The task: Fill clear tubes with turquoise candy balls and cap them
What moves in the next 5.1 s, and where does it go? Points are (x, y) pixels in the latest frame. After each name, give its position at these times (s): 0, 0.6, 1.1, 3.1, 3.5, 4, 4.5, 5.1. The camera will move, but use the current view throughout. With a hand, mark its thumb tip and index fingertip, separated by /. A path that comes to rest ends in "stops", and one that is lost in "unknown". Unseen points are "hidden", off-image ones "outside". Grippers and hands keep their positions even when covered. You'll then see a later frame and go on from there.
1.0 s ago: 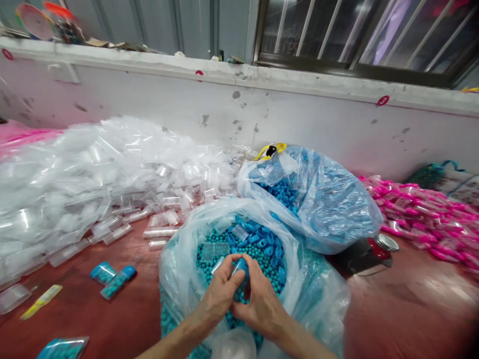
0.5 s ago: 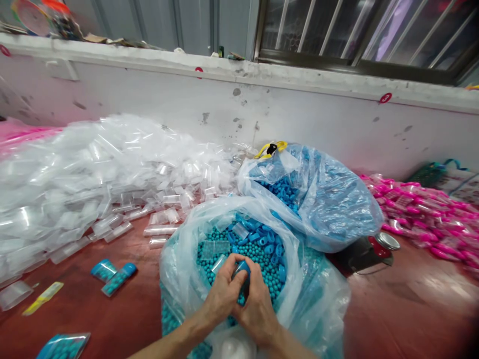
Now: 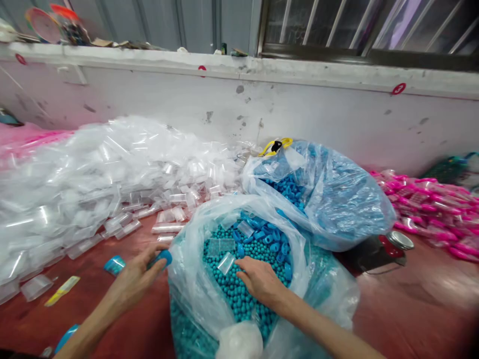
clear candy tube with blue cap: (153, 265) (200, 275) (195, 287) (112, 302) stops
clear candy tube: (226, 263) (226, 263) (226, 263) hidden (247, 256) (246, 267) (246, 271) (247, 277)
blue plastic cap: hidden hidden hidden hidden (267, 248) (253, 254) (250, 258) (252, 265)
left hand: (172, 259)/(172, 251) (205, 266)/(205, 254) (201, 277)/(202, 274) unknown
right hand: (239, 275)/(234, 270) (191, 306)/(202, 251) (194, 327)/(197, 270) (245, 236)/(246, 235) (270, 250)/(264, 246) (262, 256)/(259, 263) (257, 258)/(253, 265) (259, 269)/(254, 275)

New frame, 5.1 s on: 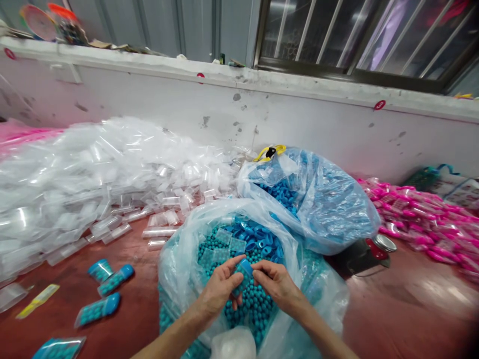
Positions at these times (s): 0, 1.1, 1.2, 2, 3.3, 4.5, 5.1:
clear candy tube: (240, 280) (239, 281) (238, 280) (245, 292) (129, 279) stops
clear candy tube: hidden hidden hidden hidden (223, 261) (232, 268) (236, 273)
blue plastic cap: (245, 267) (242, 270) (241, 269) (244, 272) (141, 266) stops
left hand: (247, 273)/(244, 257) (246, 272)/(243, 266) (245, 270)/(242, 264) (252, 275)/(250, 271) (226, 255)/(223, 248) (244, 261)/(237, 265) (245, 265)/(244, 261)
right hand: (252, 271)/(247, 278) (252, 262)/(247, 249) (249, 263)/(243, 252) (231, 306)/(243, 265) (228, 260)/(227, 262) (262, 262)/(259, 264) (261, 270)/(252, 266)

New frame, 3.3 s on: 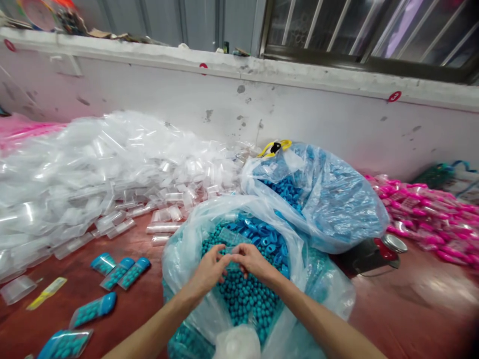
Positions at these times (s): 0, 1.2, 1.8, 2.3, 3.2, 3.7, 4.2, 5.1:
clear candy tube: (226, 259) (235, 266) (240, 272) (241, 274) (246, 276) (245, 279) (245, 285) (244, 278)
blue plastic cap: hidden hidden (255, 264) (251, 262) (251, 262) (249, 265) (248, 273) (244, 261)
left hand: (230, 253)/(227, 246) (247, 259)/(241, 263) (249, 264)/(248, 260) (248, 267)/(248, 263) (254, 271)/(252, 254) (252, 273)/(251, 257) (251, 278)/(254, 268) (251, 268)/(250, 254)
right hand: (232, 258)/(230, 260) (266, 260)/(263, 262) (265, 269)/(256, 265) (259, 258)/(264, 258) (261, 267)/(260, 278) (260, 275)/(254, 276) (260, 283)/(246, 271) (239, 303)/(246, 253)

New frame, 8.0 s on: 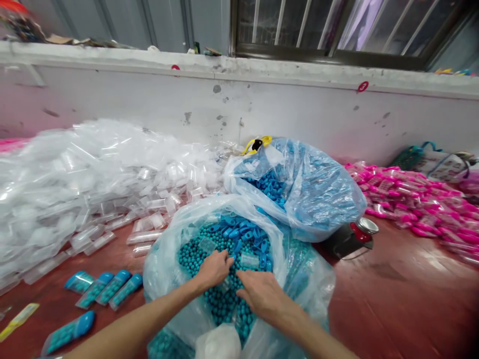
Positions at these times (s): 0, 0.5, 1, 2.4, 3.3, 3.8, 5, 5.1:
clear candy tube: hidden (235, 275) (233, 265) (225, 274) (217, 274) (224, 279) stops
blue plastic cap: hidden (240, 264) hidden hidden (225, 256) (231, 267) (224, 266) (222, 265)
left hand: (230, 263)/(229, 265) (241, 284)/(236, 285) (237, 266)/(235, 266) (221, 267)/(225, 264) (217, 268)/(219, 264) (225, 277)/(228, 259) (223, 272)/(223, 260) (221, 272)/(220, 256)
right hand: (239, 292)/(238, 284) (244, 275)/(241, 266) (253, 264)/(250, 258) (232, 270)/(233, 248) (225, 255)/(221, 257) (227, 257)/(223, 260) (221, 277)/(220, 256) (216, 294)/(220, 255)

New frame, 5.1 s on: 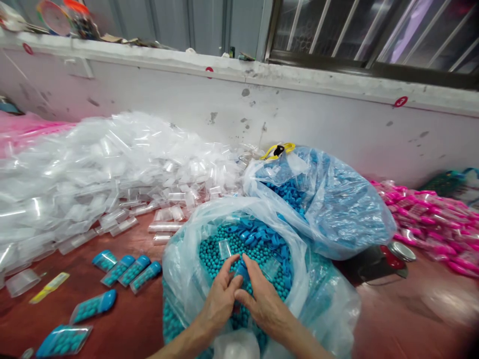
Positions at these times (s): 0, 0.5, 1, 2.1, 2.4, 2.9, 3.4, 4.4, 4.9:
clear candy tube: (239, 281) (244, 288) (186, 266) (136, 275) stops
clear candy tube: (225, 249) (225, 249) (225, 249) (244, 262) (249, 266) (245, 261) (242, 267) (243, 268) (242, 278)
blue plastic cap: (241, 266) (243, 269) (197, 256) (122, 278) stops
blue plastic cap: hidden hidden hidden hidden hidden hidden hidden (253, 250) (246, 261)
left hand: (244, 273)/(240, 257) (251, 273)/(250, 268) (196, 258)/(199, 247) (253, 265)/(259, 267) (259, 256)/(257, 256) (253, 253)/(252, 253) (249, 258)/(247, 262) (249, 262)/(250, 254) (252, 265)/(250, 255)
right hand: (237, 294)/(241, 256) (234, 303)/(241, 259) (252, 286)/(245, 266) (284, 263)/(277, 255) (268, 280)/(260, 270) (271, 261)/(266, 261) (255, 256)/(251, 252) (257, 257)/(251, 252) (256, 267)/(245, 266)

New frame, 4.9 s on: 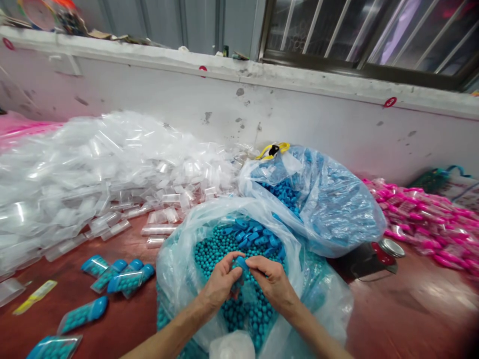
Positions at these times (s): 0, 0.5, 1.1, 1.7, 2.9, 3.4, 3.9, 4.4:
clear candy tube: (237, 280) (238, 283) (240, 282) (145, 277) hidden hidden hidden (124, 319)
clear candy tube: (249, 294) (249, 294) (249, 294) (249, 294) hidden hidden (235, 254) (230, 267)
blue plastic cap: (241, 263) (243, 269) (240, 266) (156, 272) hidden hidden hidden (139, 303)
left hand: (247, 267)/(245, 257) (246, 273)/(245, 265) (248, 264)/(247, 263) (161, 262)/(164, 252) (233, 257)/(230, 257) unknown
right hand: (251, 269)/(240, 268) (250, 263)/(250, 254) (231, 295)/(236, 259) (256, 283)/(249, 266) (258, 258)/(256, 247) (259, 249)/(258, 240) (266, 263)/(259, 256) (265, 251)/(262, 253)

